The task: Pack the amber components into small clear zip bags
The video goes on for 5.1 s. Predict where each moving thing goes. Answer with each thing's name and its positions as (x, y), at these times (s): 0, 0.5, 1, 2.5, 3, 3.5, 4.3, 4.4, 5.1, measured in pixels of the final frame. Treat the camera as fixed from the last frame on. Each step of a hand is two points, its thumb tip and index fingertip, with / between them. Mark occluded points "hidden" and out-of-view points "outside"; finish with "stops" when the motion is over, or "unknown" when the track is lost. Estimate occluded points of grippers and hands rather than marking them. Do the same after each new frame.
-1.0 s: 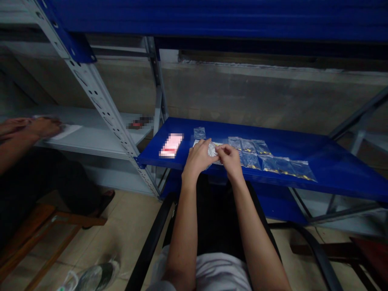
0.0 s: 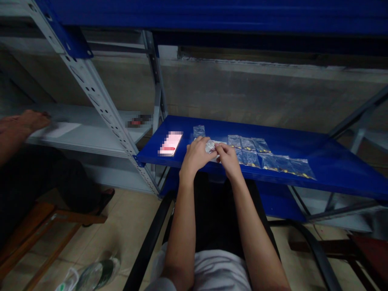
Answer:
small clear zip bag: (210, 147) (206, 146) (199, 147) (203, 149) (200, 148) stops
left hand: (216, 150)/(211, 139) (211, 150)/(206, 140) (204, 151)/(200, 140) (210, 155)/(208, 142) (207, 154)/(203, 141) (208, 154)/(204, 143) (207, 151)/(202, 140) stops
right hand: (214, 143)/(215, 153) (220, 143)/(219, 146) (220, 145)/(218, 146) (218, 142)/(214, 143) (216, 146)/(215, 146) (214, 144)/(211, 145) (221, 146)/(220, 146) (220, 147)/(220, 146) (214, 141)/(211, 142)

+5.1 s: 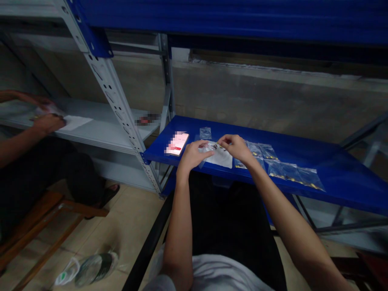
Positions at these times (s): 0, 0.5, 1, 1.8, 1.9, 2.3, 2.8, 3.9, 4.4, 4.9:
left hand: (214, 153)/(210, 143) (215, 152)/(211, 142) (214, 151)/(210, 141) (215, 152)/(212, 142) (215, 152)/(212, 142) (214, 152)/(210, 142) (214, 152)/(210, 142) (216, 152)/(213, 141) (211, 150)/(207, 140) (208, 148)/(204, 139)
right hand: (221, 143)/(218, 145) (219, 142)/(216, 143) (229, 147)/(225, 148) (211, 144)/(212, 147) (213, 143)/(213, 146) (230, 149)/(225, 148) (229, 145)/(225, 146) (213, 145)/(212, 146) (226, 147)/(222, 147) (227, 146)/(223, 147)

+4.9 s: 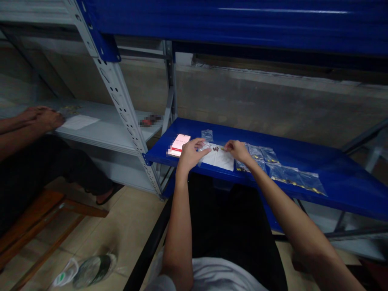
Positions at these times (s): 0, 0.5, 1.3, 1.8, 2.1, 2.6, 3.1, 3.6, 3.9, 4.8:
small clear zip bag: (202, 151) (207, 151) (226, 145) (239, 153) (237, 154) (243, 157) (242, 158) stops
left hand: (210, 150)/(206, 141) (216, 154)/(212, 141) (221, 150)/(220, 137) (234, 151)/(234, 147) (237, 144)/(234, 146) (238, 144)/(235, 146) (234, 147)/(234, 150) (242, 149)/(240, 149) (243, 149)/(242, 150) (245, 150)/(242, 152)
right hand: (228, 148)/(224, 149) (216, 146)/(214, 145) (237, 142)/(239, 144) (249, 148)/(251, 150) (246, 147)/(249, 146) (247, 146)/(248, 148) (247, 148)/(247, 153) (245, 148)/(247, 151) (245, 149)/(247, 152) (243, 153)/(243, 154)

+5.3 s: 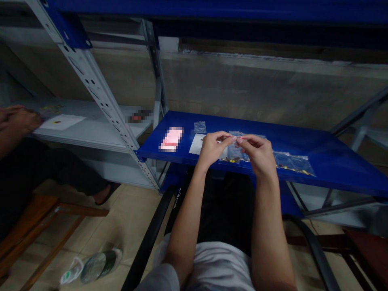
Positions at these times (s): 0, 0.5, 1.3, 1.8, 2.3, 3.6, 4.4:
small clear zip bag: (235, 150) (236, 146) (271, 134) (289, 133) (286, 140) (277, 142) (277, 142)
small clear zip bag: (200, 127) (200, 127) (200, 127) (200, 127) (200, 127) (208, 112) (209, 156)
left hand: (235, 135)/(234, 139) (235, 137)/(234, 140) (256, 140)/(255, 138) (275, 141)/(276, 136) (277, 143)/(276, 141) (201, 118)/(205, 115) (205, 153)/(201, 147)
right hand: (237, 139)/(238, 139) (239, 141)/(239, 140) (264, 146)/(266, 146) (285, 141)/(288, 142) unknown

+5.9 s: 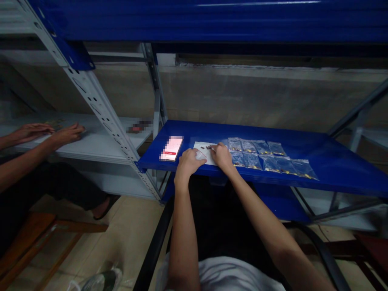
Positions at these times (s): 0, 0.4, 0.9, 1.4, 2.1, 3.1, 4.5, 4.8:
left hand: (206, 160)/(200, 153) (206, 160)/(201, 152) (208, 160)/(203, 151) (208, 156)/(205, 147) (205, 155)/(200, 145) (208, 154)/(203, 145) (207, 155)/(202, 146) (208, 155)/(206, 147)
right hand: (212, 150)/(210, 148) (212, 148)/(210, 148) (216, 148)/(212, 149) (214, 151)/(207, 151) (213, 145)/(208, 144) (211, 143)/(206, 142) (219, 146)/(216, 147) (206, 148)/(204, 150)

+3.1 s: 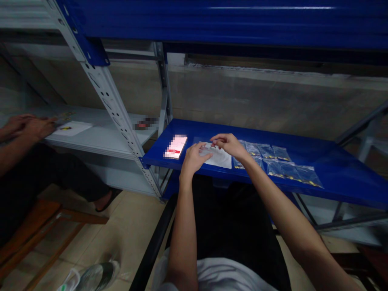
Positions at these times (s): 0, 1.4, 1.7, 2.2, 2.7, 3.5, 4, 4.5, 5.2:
right hand: (216, 144)/(210, 142) (223, 147)/(220, 148) (210, 148)/(208, 150) (214, 148)/(210, 147) (213, 148)/(211, 146) (212, 148)/(208, 148) (210, 145)/(207, 148) (223, 144)/(218, 145) (216, 147)/(213, 149)

